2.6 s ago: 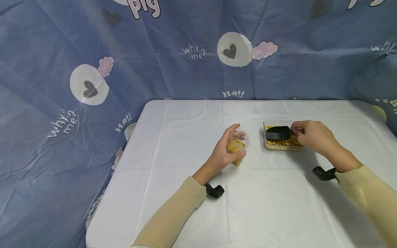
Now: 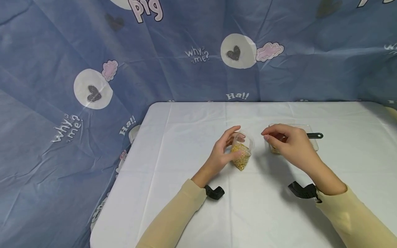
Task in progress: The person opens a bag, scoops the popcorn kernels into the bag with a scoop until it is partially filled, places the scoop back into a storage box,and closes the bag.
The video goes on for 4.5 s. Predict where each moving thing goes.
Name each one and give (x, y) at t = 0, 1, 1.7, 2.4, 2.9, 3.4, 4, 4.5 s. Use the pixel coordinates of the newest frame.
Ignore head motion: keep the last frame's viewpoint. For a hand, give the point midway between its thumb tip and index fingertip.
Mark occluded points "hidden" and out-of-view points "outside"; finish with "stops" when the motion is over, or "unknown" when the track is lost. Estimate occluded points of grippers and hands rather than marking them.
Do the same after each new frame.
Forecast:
right hand: (259, 137) (241, 155) (242, 156) (246, 157) (251, 156) (258, 146) (258, 137) (258, 136)

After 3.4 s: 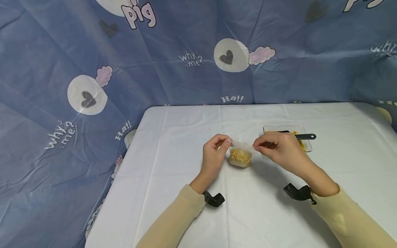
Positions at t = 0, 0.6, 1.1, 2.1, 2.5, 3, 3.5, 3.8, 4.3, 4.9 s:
left hand: (227, 141) (227, 140) (229, 142) (232, 145) (234, 147) (239, 152) (239, 152) (230, 149) (232, 149) (235, 151)
right hand: (252, 148) (252, 139) (252, 138) (247, 145) (246, 148) (243, 153) (245, 152) (248, 149) (244, 150) (243, 151)

